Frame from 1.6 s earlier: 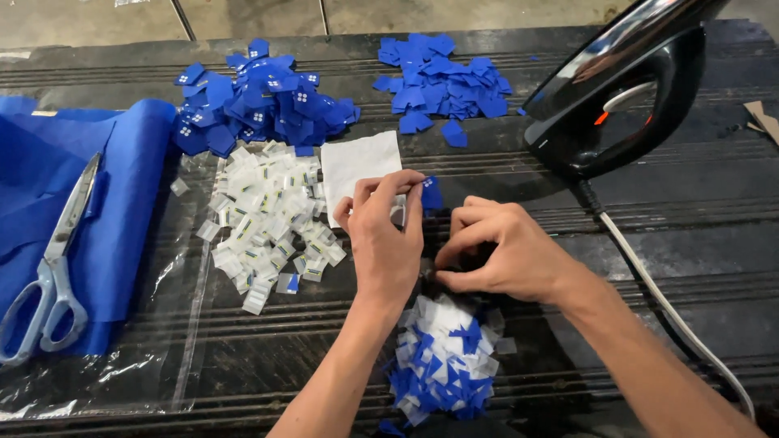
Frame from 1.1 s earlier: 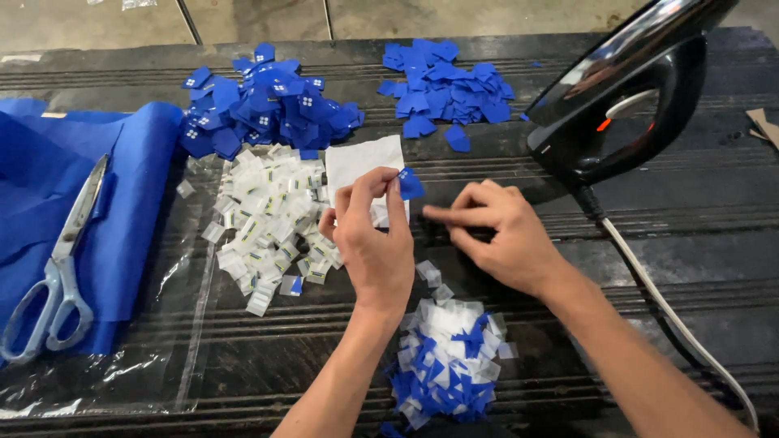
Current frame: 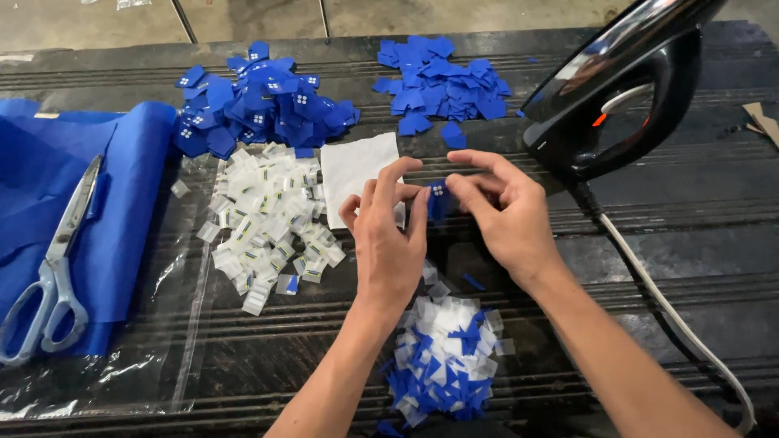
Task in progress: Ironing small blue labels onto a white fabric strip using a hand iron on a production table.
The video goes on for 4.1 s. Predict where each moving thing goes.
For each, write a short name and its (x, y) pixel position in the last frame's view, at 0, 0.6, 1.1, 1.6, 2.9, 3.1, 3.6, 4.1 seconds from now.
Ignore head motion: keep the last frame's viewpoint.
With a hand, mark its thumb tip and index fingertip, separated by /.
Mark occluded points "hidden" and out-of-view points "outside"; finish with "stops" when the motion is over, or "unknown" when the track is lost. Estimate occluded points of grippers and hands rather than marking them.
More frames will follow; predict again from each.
left hand: (426, 192)/(419, 166) (422, 193)/(415, 166) (426, 192)/(417, 166) (424, 191)/(415, 165) (426, 194)/(419, 168) (417, 191)/(411, 167) (433, 192)/(424, 177) (428, 193)/(428, 183)
right hand: (450, 180)/(449, 155) (444, 195)/(443, 160) (443, 196)/(442, 163) (458, 180)/(446, 167) (443, 197)/(444, 167) (447, 190)/(451, 166) stops

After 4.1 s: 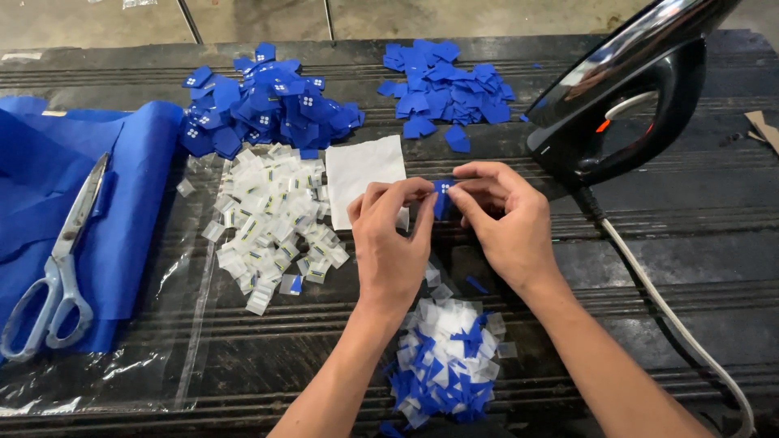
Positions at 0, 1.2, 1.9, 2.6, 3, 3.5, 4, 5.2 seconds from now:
blue pentagon fabric piece: (456, 139) (456, 139) (460, 170) (448, 202) stops
white pressing sheet: (364, 175) (364, 175) (388, 168) (376, 170) (376, 171) (376, 171) (376, 167) (363, 171)
left hand: (433, 196)/(434, 187) (369, 122)/(374, 124) (428, 189)/(431, 176) (413, 190)/(419, 169) (409, 190)/(416, 166) (410, 190)/(416, 164) (410, 192)/(416, 166) (390, 195)/(394, 176)
right hand: (450, 191)/(452, 173) (458, 189)/(448, 178) (452, 198)/(449, 182) (452, 202)/(451, 187) (458, 194)/(455, 182) (452, 205)/(452, 189) stops

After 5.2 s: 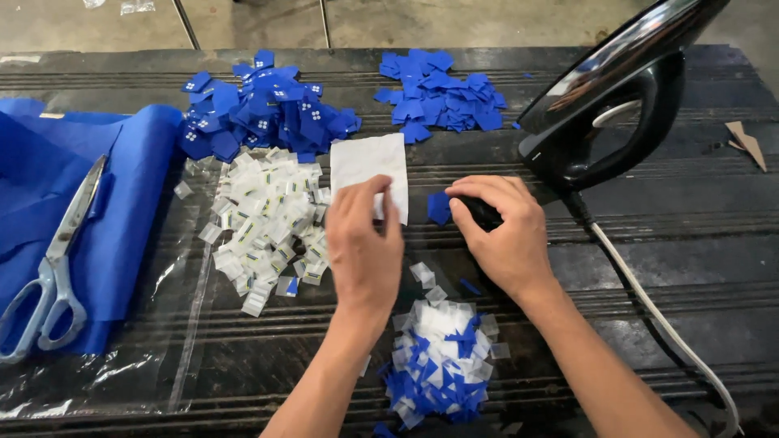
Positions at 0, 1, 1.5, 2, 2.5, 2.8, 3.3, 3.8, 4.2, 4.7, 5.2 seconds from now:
small clear logo transfer label: hidden hidden hidden hidden (287, 205) (302, 189) (305, 203) (312, 236) (265, 207) (256, 204) (308, 224)
left hand: (386, 198)/(389, 179) (252, 199)/(251, 184) (239, 221)/(231, 202) (254, 247)/(243, 220) (238, 239)/(233, 216) (254, 218)/(252, 198) (302, 211)/(303, 196) (298, 246)/(317, 233) (259, 218)/(265, 204) (248, 213)/(256, 200) (294, 238)/(307, 222)
right hand: (454, 200)/(448, 195) (399, 204)/(391, 200) (257, 240)/(291, 231) (256, 239)/(282, 235) (289, 205)/(292, 199) (303, 188)/(303, 185) (309, 199)/(306, 200) (331, 193)/(326, 195) (317, 271)/(325, 270) (291, 240)/(292, 238) (345, 206)/(337, 196)

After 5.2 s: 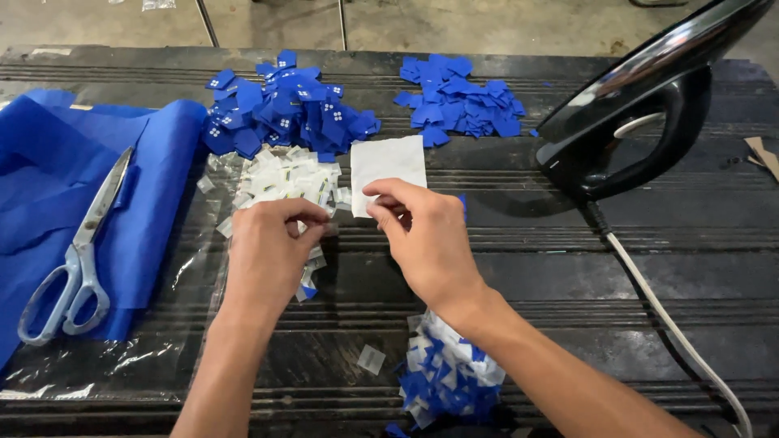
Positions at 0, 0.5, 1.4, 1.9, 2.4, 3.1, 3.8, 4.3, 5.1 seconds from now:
white pressing sheet: (387, 172) (387, 172) (387, 172) (387, 172) (387, 172) (387, 172) (387, 172) (393, 175) (467, 202)
small clear logo transfer label: (331, 220) (355, 185) (451, 195) (478, 195) (460, 202) (462, 203) (464, 203) (464, 203) hidden
left hand: (316, 233)/(329, 218) (353, 187)/(359, 188) (443, 191)/(441, 187) (465, 216)/(464, 209) (462, 224)/(463, 216) (462, 226)/(464, 219) (448, 219)/(464, 205) (394, 216)/(406, 193) (421, 190)/(404, 160)
right hand: (370, 204)/(362, 194) (397, 191)/(391, 181) (446, 209)/(452, 195) (485, 202)/(480, 190) (467, 208)/(464, 201) (465, 207)/(465, 192) (488, 185)/(483, 178) (493, 183)/(486, 177) (497, 191)/(493, 175)

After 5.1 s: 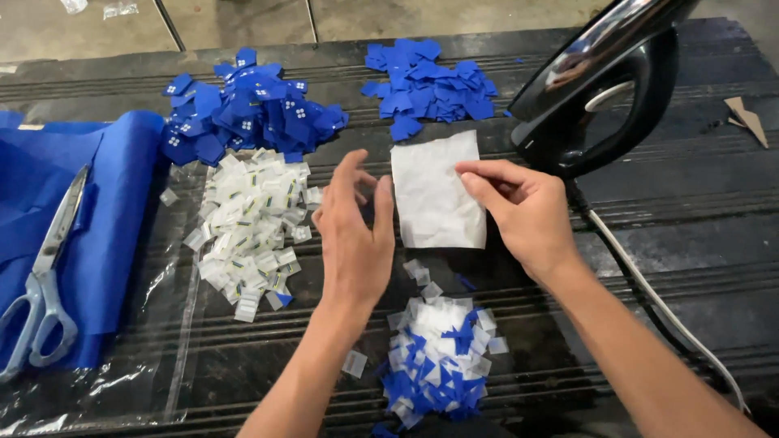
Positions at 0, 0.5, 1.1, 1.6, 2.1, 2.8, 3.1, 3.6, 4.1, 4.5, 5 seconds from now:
white pressing sheet: (438, 191) (433, 201) stops
black electric iron: (601, 88) (601, 88) (601, 88) (601, 88) (601, 88) (608, 78) (602, 71) (543, 180) (551, 214) stops
left hand: (382, 185)/(362, 154) (394, 195)/(378, 166) (423, 207)/(424, 184) (410, 207)/(415, 191) stops
right hand: (463, 177)/(459, 162) (452, 197)/(454, 175) (442, 203)/(444, 179) (443, 203)/(444, 181) (552, 172)/(585, 184) (629, 108)/(637, 121) (632, 98)/(637, 111) (520, 115)/(561, 157) (515, 165)/(565, 172) (506, 170)/(565, 184) (508, 171)/(562, 179)

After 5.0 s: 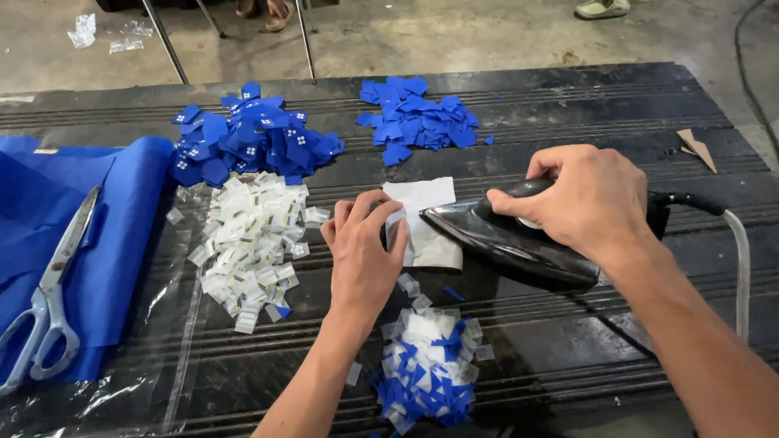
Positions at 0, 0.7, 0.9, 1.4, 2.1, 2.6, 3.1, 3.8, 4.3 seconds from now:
black electric iron: (527, 232) (521, 225) (526, 227) (525, 222) (527, 198) (552, 103) (559, 108) stops
left hand: (403, 224)/(403, 212) (402, 223)/(402, 212) (403, 224)/(402, 211) (403, 224)/(402, 211) (403, 223)/(403, 213) (403, 224)/(402, 212) (402, 223)/(402, 210) (419, 257)/(424, 225) (425, 272)/(429, 223)
right hand: (488, 191)/(535, 197) (481, 186)/(532, 200) (487, 187)/(534, 196) (486, 186)/(535, 194) (501, 151)/(539, 166) (599, 76)/(599, 112) (611, 106)/(589, 131) (466, 199)/(474, 187) (469, 199)/(474, 189)

